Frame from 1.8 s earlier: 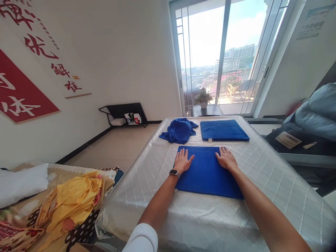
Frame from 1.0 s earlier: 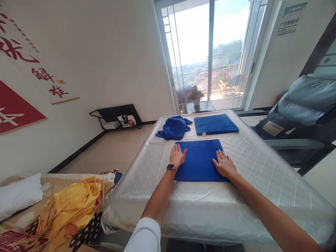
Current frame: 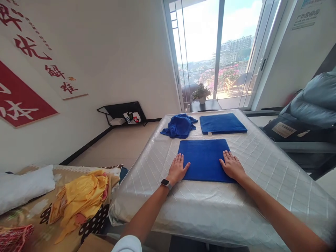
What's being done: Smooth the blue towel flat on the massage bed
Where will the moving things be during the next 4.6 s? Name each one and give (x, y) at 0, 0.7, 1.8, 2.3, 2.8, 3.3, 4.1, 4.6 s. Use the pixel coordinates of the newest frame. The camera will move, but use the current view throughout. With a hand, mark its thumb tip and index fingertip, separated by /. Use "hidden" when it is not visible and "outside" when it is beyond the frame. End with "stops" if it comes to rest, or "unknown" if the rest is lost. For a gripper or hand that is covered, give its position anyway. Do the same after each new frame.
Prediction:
left hand: (189, 164)/(183, 156) (218, 170)/(213, 159) (188, 176)/(183, 164) (210, 170)/(209, 162) (206, 155)/(202, 149) (184, 149)/(180, 147) (186, 151)/(183, 147) (222, 149)/(217, 143)
right hand: (221, 160)/(224, 152) (223, 172)/(224, 162) (222, 165)/(222, 156) (222, 156)/(224, 149) (222, 156)/(224, 149) (222, 155)/(224, 149) (218, 148)/(221, 143) (219, 149)/(221, 143)

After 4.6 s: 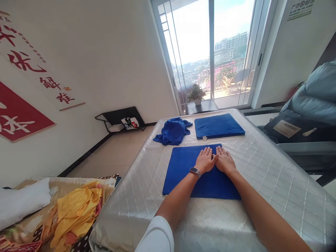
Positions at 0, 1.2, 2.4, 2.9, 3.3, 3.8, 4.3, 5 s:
left hand: (217, 157)/(213, 149) (183, 153)/(177, 148) (197, 151)/(193, 146) (186, 151)/(180, 147) (189, 147)/(179, 144) (210, 152)/(207, 146) unknown

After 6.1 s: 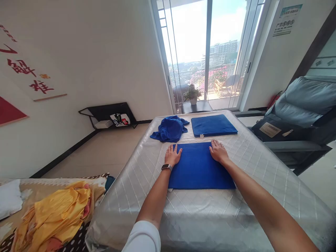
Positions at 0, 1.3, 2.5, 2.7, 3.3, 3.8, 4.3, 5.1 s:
left hand: (182, 149)/(176, 145) (186, 161)/(179, 155) (209, 169)/(204, 159) (185, 171)/(180, 162) (184, 169)/(178, 162) (210, 181)/(206, 168) (183, 185)/(180, 173) (178, 185)/(174, 172)
right hand: (210, 147)/(212, 141) (211, 159)/(214, 151) (214, 169)/(218, 159) (214, 169)/(217, 159) (215, 178)/(217, 166) (215, 178)/(218, 166) unknown

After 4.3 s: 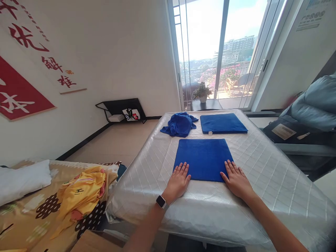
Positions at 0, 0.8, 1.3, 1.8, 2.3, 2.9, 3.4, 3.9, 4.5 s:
left hand: (190, 176)/(188, 165) (185, 176)/(182, 164) (229, 162)/(224, 153) (194, 156)/(186, 149) (189, 156)/(182, 149) (183, 152)/(176, 148) (219, 152)/(217, 147) (196, 146)/(191, 141) (191, 146)/(185, 141)

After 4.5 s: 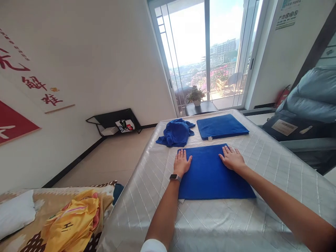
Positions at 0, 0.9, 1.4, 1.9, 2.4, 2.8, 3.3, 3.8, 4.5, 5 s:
left hand: (192, 156)/(185, 150) (215, 151)/(207, 145) (199, 151)/(193, 147) (190, 152)/(183, 148) (191, 150)/(183, 146) (228, 159)/(221, 152) (190, 164)/(183, 158) (191, 164)/(182, 157) (214, 171)/(206, 161) (193, 177)/(185, 166)
right hand: (220, 154)/(223, 147) (220, 151)/(221, 144) (219, 150)/(221, 144) (222, 152)/(222, 144) (222, 158)/(224, 150) (224, 159)/(225, 150) (222, 157)/(225, 150) (225, 168)/(227, 158) (225, 168)/(227, 158) (229, 171)/(229, 159)

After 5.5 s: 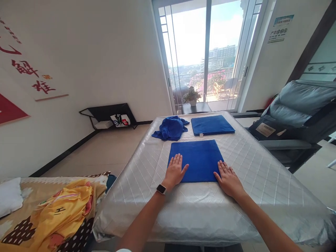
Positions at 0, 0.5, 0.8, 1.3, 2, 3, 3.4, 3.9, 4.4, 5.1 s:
left hand: (190, 165)/(184, 156) (212, 176)/(208, 163) (186, 174)/(180, 164) (185, 176)/(179, 164) (217, 163)/(212, 155) (182, 156)/(176, 151) (181, 156)/(175, 151) (183, 156)/(179, 150) (215, 146)/(212, 142) (185, 145)/(178, 142)
right hand: (215, 172)/(218, 162) (216, 173)/(217, 163) (215, 173)/(218, 163) (214, 165)/(215, 157) (213, 160)/(213, 152) (212, 155)/(212, 148) (207, 144)/(210, 140) (207, 145)/(210, 140) (210, 147)/(209, 141) (207, 145)/(210, 140)

